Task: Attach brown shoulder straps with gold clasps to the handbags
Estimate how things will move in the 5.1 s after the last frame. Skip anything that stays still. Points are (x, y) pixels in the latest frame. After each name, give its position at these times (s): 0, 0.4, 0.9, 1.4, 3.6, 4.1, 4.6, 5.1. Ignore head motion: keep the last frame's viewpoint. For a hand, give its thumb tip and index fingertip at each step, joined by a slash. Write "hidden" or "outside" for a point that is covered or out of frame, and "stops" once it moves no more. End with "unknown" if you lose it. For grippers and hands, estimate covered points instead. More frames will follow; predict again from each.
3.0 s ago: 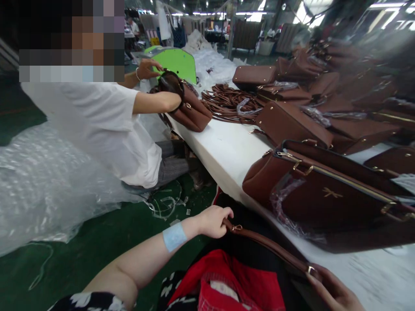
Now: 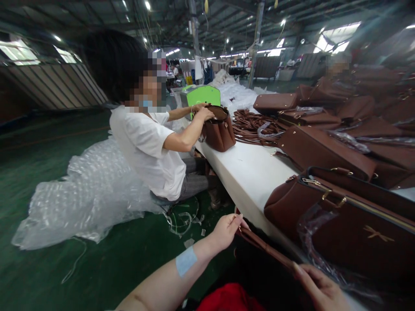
brown shoulder strap with gold clasps: (267, 249) (256, 259) (259, 269) (261, 255) (284, 254) (291, 257) (288, 266) (295, 277)
left hand: (243, 214)/(249, 229) (237, 220)/(236, 236) (254, 282)/(259, 267) (244, 244)/(235, 258) (284, 257)/(278, 262) (289, 257)/(292, 258) (300, 262)/(294, 268) (288, 264)/(279, 264)

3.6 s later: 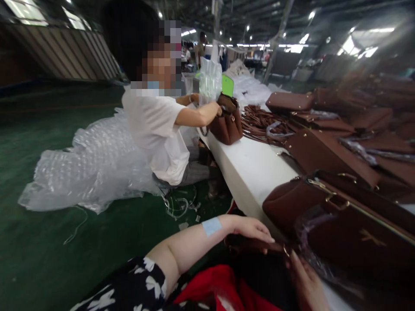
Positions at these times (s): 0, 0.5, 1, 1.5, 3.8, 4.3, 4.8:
brown shoulder strap with gold clasps: (276, 248) (282, 251) (278, 258) (283, 269) outside outside (366, 197)
left hand: (277, 249)/(269, 253) (280, 251)/(283, 252) (291, 256)/(283, 261) (279, 256)/(270, 255) (322, 183)/(304, 188) (321, 178)/(311, 180) (306, 177)/(298, 178)
right hand: (289, 258)/(284, 267) (287, 254)/(282, 264) (276, 264)/(278, 246) (292, 302)/(293, 279) outside unknown

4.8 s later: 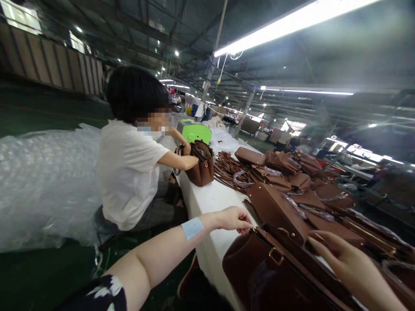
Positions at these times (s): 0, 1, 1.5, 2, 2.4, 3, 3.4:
brown shoulder strap with gold clasps: (295, 251) (300, 250) (251, 225) (251, 224) (254, 228) stops
left hand: (258, 229)/(253, 229) (255, 224)/(251, 229) (250, 226)/(247, 233) (255, 234)/(255, 231) (252, 232)/(252, 232) stops

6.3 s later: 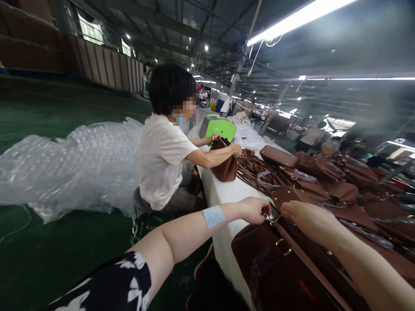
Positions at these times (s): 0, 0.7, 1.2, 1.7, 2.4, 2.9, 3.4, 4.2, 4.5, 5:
brown shoulder strap with gold clasps: (302, 251) (299, 247) (297, 249) (283, 232) (275, 232) (274, 232) (272, 226) (274, 227) (276, 225) (273, 222)
left hand: (264, 221)/(269, 218) (262, 214)/(263, 213) (260, 214)/(262, 215) (263, 217)/(263, 214) (265, 217)/(263, 221) stops
right hand: (286, 212)/(289, 221) (286, 212)/(286, 219) (277, 214)/(278, 223) (281, 221)/(281, 229) (275, 223)/(274, 231) (276, 224)/(273, 229) (275, 222)/(271, 227) (273, 219)/(269, 222) (271, 213)/(268, 218) (272, 209)/(270, 216)

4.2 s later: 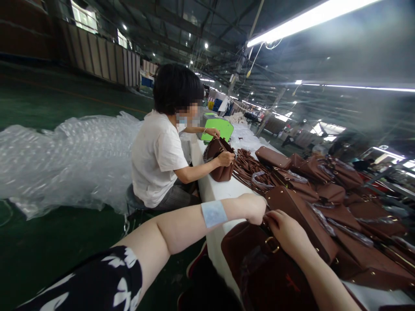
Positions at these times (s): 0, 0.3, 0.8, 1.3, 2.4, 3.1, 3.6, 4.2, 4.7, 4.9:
brown shoulder strap with gold clasps: (267, 225) (269, 223) (266, 220) (257, 218) (259, 221) (261, 221) (264, 223) stops
small scrap of clear protective film: hidden hidden hidden hidden hidden hidden (267, 209) (265, 214) (266, 215) (266, 218)
right hand: (266, 217)/(262, 220) (265, 211)/(261, 215) (266, 207)/(264, 214) (258, 217)/(255, 221) (259, 214)/(258, 214) (269, 209)/(262, 208) (270, 214)/(266, 213) (266, 218)/(261, 218) (265, 218)/(260, 222) (262, 221)/(261, 230)

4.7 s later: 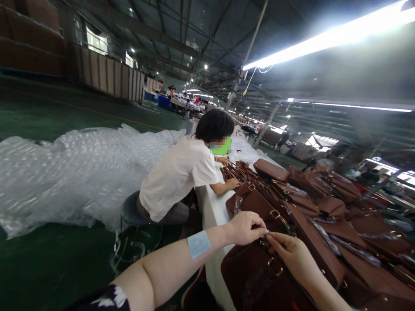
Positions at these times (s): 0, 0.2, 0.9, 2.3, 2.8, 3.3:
brown shoulder strap with gold clasps: (266, 244) (266, 245) (325, 305) hidden outside outside
small scrap of clear protective film: (268, 232) (267, 236) (231, 197) hidden hidden hidden
left hand: (267, 233)/(266, 235) (267, 236)/(265, 239) (234, 206)/(236, 206) (200, 278)/(203, 276) (193, 272)/(189, 281) outside
right hand: (266, 237)/(262, 240) (264, 240)/(263, 250) (331, 304)/(327, 290) unknown

